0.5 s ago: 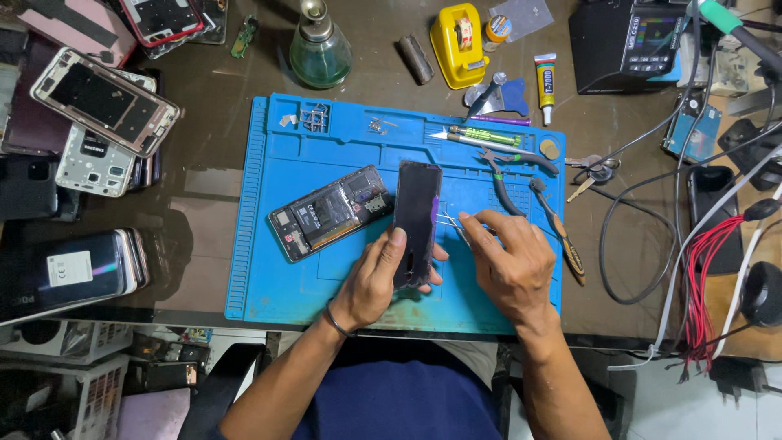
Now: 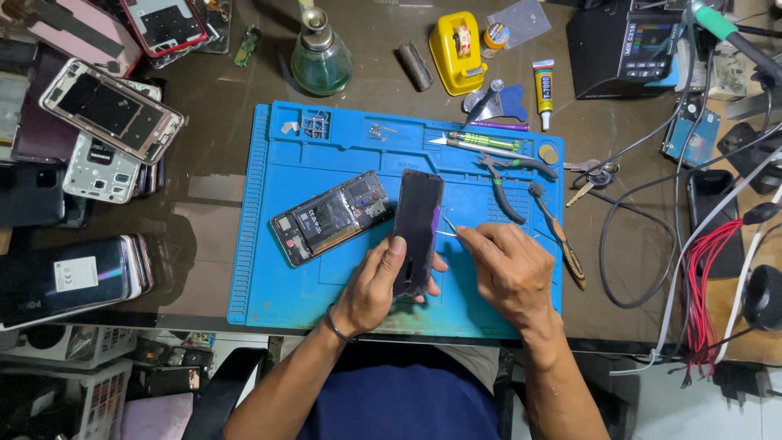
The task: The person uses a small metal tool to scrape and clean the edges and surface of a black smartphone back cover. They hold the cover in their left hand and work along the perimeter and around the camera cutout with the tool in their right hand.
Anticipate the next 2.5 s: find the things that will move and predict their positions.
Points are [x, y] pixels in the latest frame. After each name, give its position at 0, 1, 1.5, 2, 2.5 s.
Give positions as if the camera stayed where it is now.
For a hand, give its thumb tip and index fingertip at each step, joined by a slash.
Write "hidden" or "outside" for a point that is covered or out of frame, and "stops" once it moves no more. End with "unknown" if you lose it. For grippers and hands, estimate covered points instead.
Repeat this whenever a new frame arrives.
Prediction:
small thin metal scraping tool: [456, 236] [465, 221] [467, 223] [475, 225] [468, 223]
right hand: [472, 238]/[460, 235] [484, 227]/[470, 222] stops

